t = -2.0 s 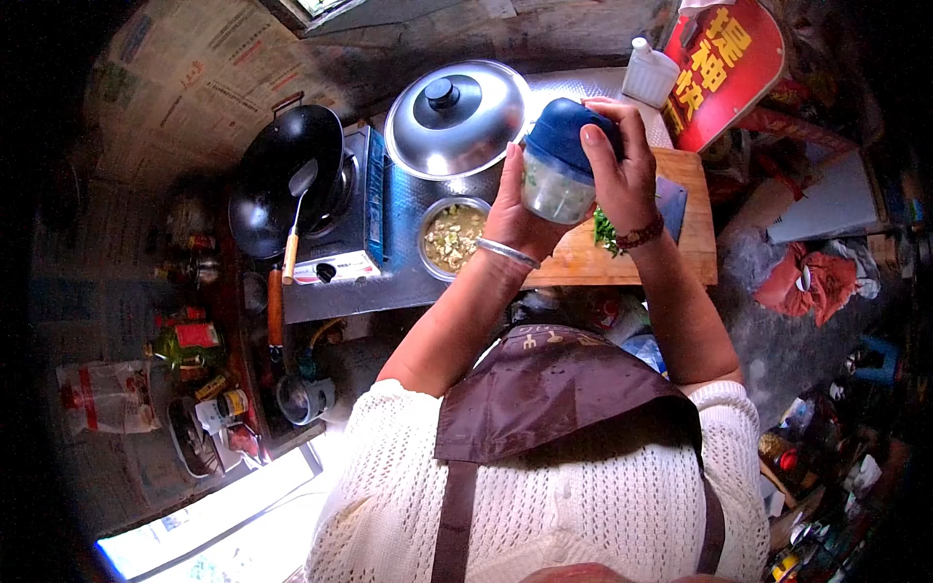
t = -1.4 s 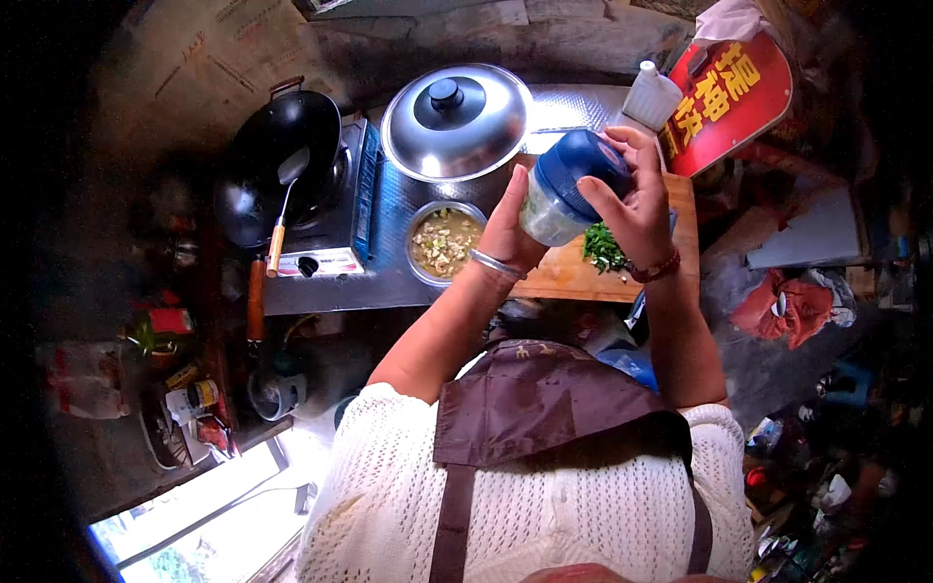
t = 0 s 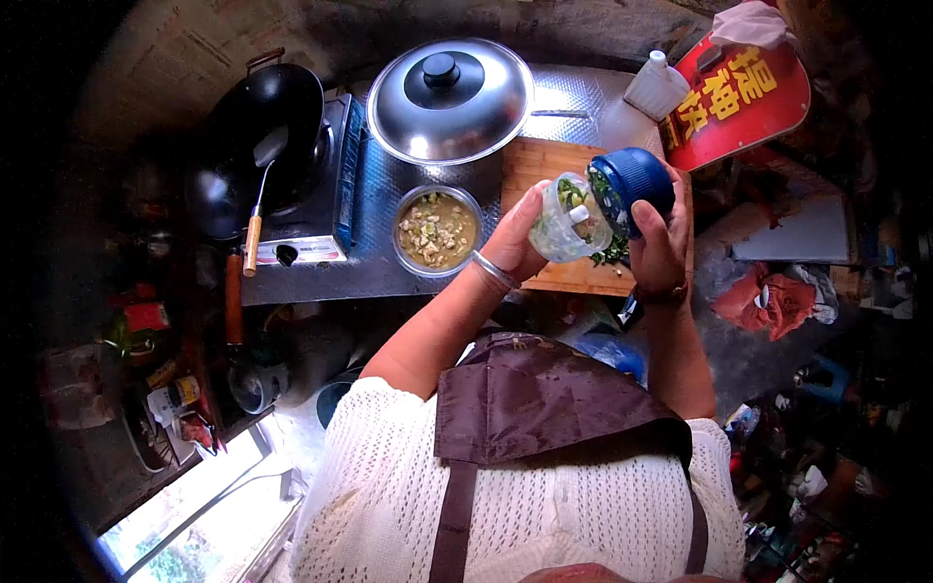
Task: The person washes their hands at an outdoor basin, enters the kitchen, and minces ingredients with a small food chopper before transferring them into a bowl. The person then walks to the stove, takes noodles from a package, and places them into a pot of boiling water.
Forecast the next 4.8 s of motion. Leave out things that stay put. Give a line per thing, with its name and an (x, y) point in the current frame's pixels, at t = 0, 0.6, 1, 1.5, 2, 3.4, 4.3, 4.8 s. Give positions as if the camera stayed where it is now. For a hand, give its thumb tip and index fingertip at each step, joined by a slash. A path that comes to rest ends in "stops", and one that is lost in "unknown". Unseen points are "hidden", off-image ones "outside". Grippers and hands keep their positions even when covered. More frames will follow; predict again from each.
blue chopper motor lid: (631, 189) (606, 187) (596, 186) (597, 189) (566, 198) (604, 218) (592, 212) (581, 197)
clear plastic chopper cup: (567, 220) (554, 219) (545, 218) (542, 213) (525, 213) (543, 228) (537, 221) (537, 221)
chopper blade with white shaft: (577, 216) (557, 219) (546, 218) (544, 215) hidden (541, 229) hidden hidden
left hand: (534, 184)/(575, 184) (504, 200)/(550, 187) (499, 197)/(546, 193) (506, 197)/(552, 188) (519, 206)/(544, 192) (531, 218)/(526, 209) (569, 233)/(587, 213) (549, 242)/(554, 231)
right hand: (640, 202)/(650, 160) (597, 203)/(629, 162) (586, 205)/(623, 162) (576, 217)/(629, 164) (546, 222)/(596, 168) (636, 207)/(606, 202) (621, 195)/(592, 194) (606, 184)/(589, 183)

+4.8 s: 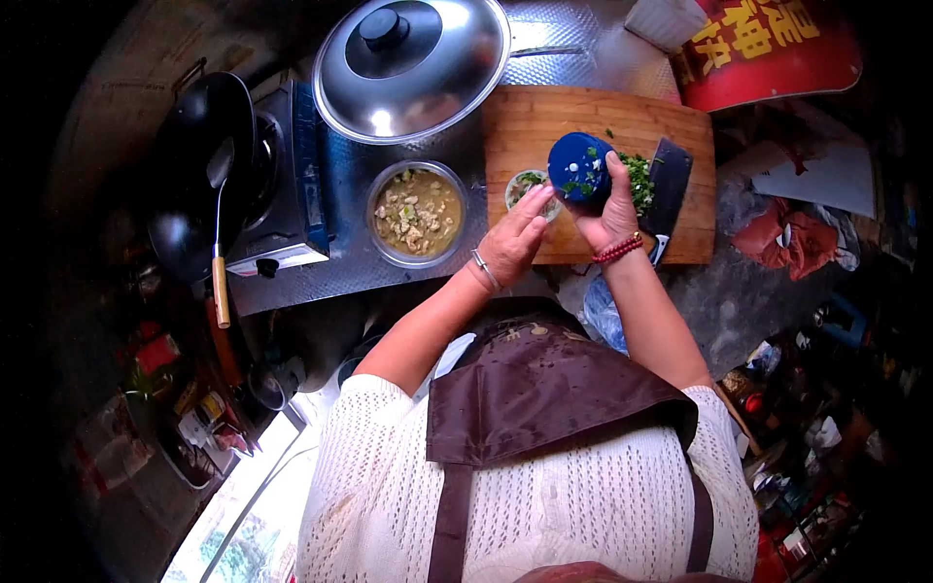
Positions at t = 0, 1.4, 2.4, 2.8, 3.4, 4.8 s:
blue chopper motor lid: (580, 169) (606, 150) (632, 136) (634, 137) (634, 133) (626, 153)
left hand: (544, 228)/(549, 217) (534, 238)/(541, 222) (536, 230)/(539, 221) (541, 222)/(545, 219) (533, 258)/(536, 257) (400, 431)/(394, 426)
right hand: (611, 153)/(589, 147) (634, 133)/(612, 130) (630, 104)/(654, 114) (638, 116)/(647, 112) (633, 104)/(646, 100) (546, 371)/(547, 358)

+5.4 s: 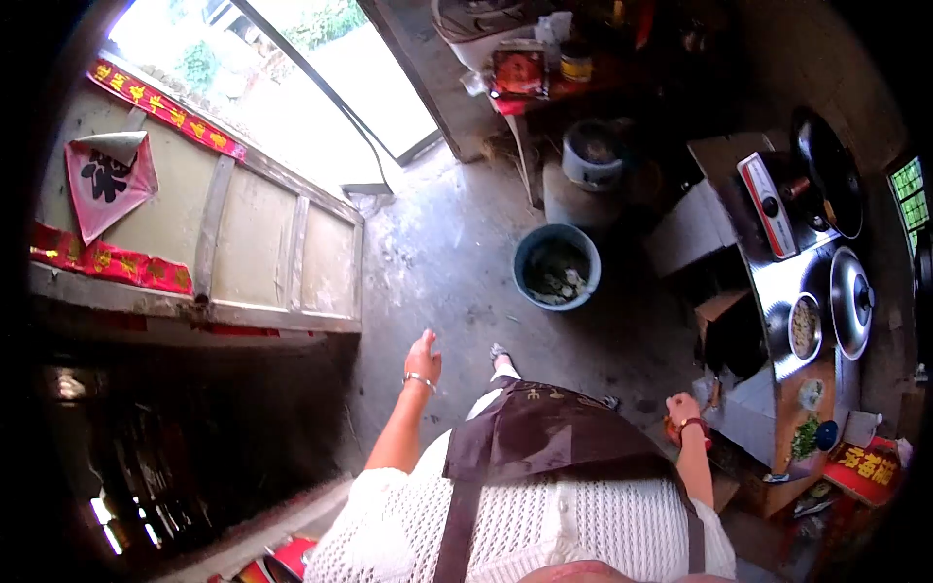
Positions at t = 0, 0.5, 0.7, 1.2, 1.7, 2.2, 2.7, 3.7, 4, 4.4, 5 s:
small white bowl: hidden hidden hidden hidden hidden hidden hidden (474, 129) (422, 356) (399, 421) (525, 490)
left hand: (435, 355)/(429, 333) (352, 286)/(341, 274) (353, 229)/(348, 220) (399, 77)/(400, 70) (458, 23)/(465, 13) (462, 38)/(468, 31) (460, 38)/(468, 30) (441, 51)/(448, 41) (461, 121)/(465, 120) (487, 208)/(508, 206) (645, 360)/(664, 359)
right hand: (667, 400)/(671, 403) (544, 254)/(553, 260) (507, 157)/(522, 166) (466, 21)/(468, 19) (512, 44)/(521, 44) (483, 19)/(498, 19) (480, 2)/(500, 8) (457, 134)/(472, 145) (400, 380)/(403, 362) (378, 428)/(385, 414) (508, 491)/(502, 485)

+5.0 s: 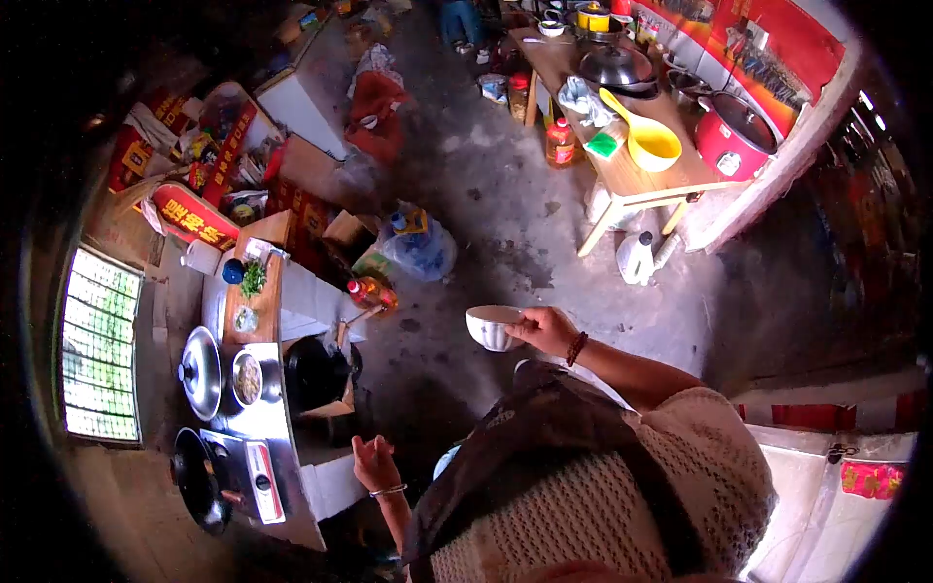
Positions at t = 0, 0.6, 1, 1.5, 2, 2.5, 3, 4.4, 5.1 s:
clear plastic chopper cup: (245, 319) (245, 319) (245, 319) (245, 319) (216, 327) (216, 322) (216, 318) (225, 321) (229, 297)
chopper blade with white shaft: hidden hidden hidden (240, 320) (216, 327) (217, 318) (220, 314) (225, 302) (227, 305)
small white bowl: (494, 326) (337, 267) (272, 278) (258, 293) (245, 306) (236, 305) stops
left hand: (378, 440)/(362, 434) (299, 401)/(272, 390) (278, 360)/(260, 363) (256, 320)/(229, 328) (226, 323)/(208, 332) (232, 322)/(199, 320) (233, 320)/(200, 317) (233, 320)/(218, 322) (225, 303)/(237, 311)
right hand: (508, 332)/(519, 331) (336, 262)/(347, 257) (275, 276)/(278, 269) (263, 286)/(260, 281) (248, 299)/(245, 295) (218, 318)/(216, 314) (219, 307)/(221, 308) (227, 301)/(225, 300) (230, 306)/(223, 287)

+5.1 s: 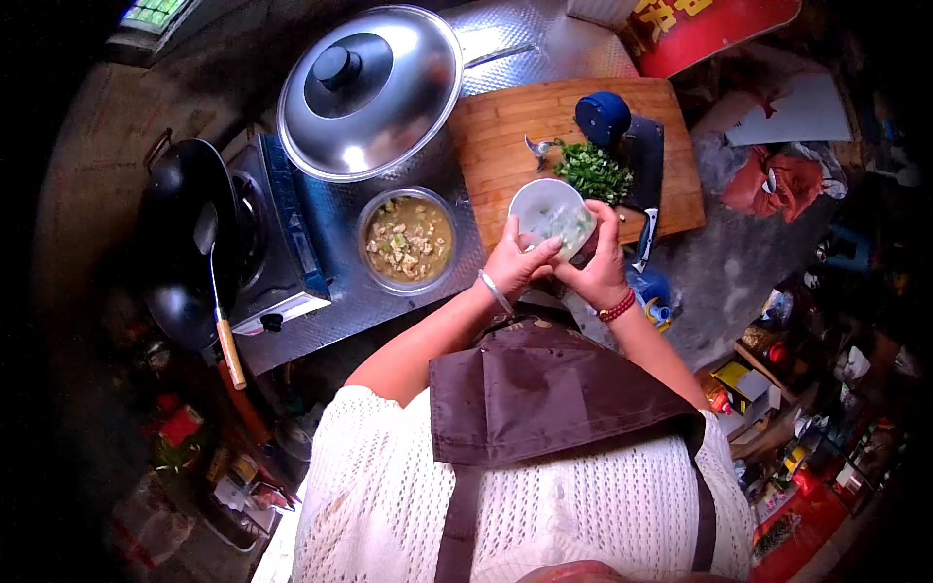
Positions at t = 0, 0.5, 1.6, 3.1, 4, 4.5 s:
clear plastic chopper cup: (569, 230) (537, 217) (598, 227) (603, 189) (599, 197) (564, 212)
left hand: (555, 238)/(537, 218) (515, 227)/(525, 233) (573, 253)/(590, 234) (547, 249)/(557, 241) (570, 224)/(569, 217) (524, 183)/(556, 184)
right hand: (552, 260)/(589, 205) (534, 237)/(540, 183) (627, 213)/(593, 200) (639, 185)/(603, 167) (635, 191)/(600, 174) (584, 219)/(581, 176)

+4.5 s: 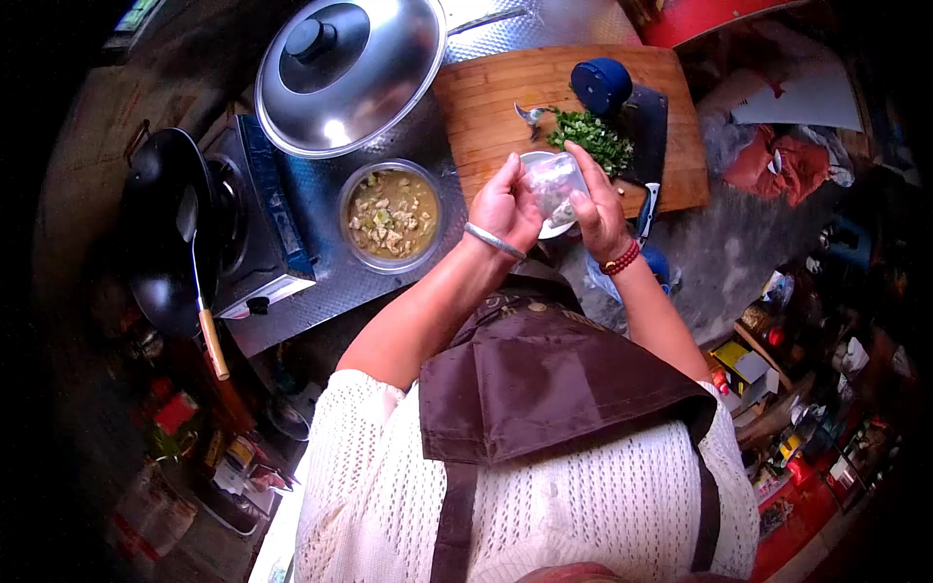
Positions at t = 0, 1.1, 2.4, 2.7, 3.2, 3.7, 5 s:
clear plastic chopper cup: (555, 185) (568, 164) (591, 169) (596, 178) (596, 174) (626, 190) (637, 238)
left hand: (512, 154)/(547, 155) (558, 201)/(556, 170) (540, 210)/(550, 203) (548, 202)/(546, 193) (537, 213)/(550, 204) (547, 199)/(547, 186) (530, 196)/(545, 162)
right hand: (577, 194)/(575, 146) (594, 152)/(578, 134) (626, 156)/(599, 145) (630, 168)/(602, 155) (631, 168)/(613, 143) (667, 191)/(636, 168) (674, 243)/(646, 219)

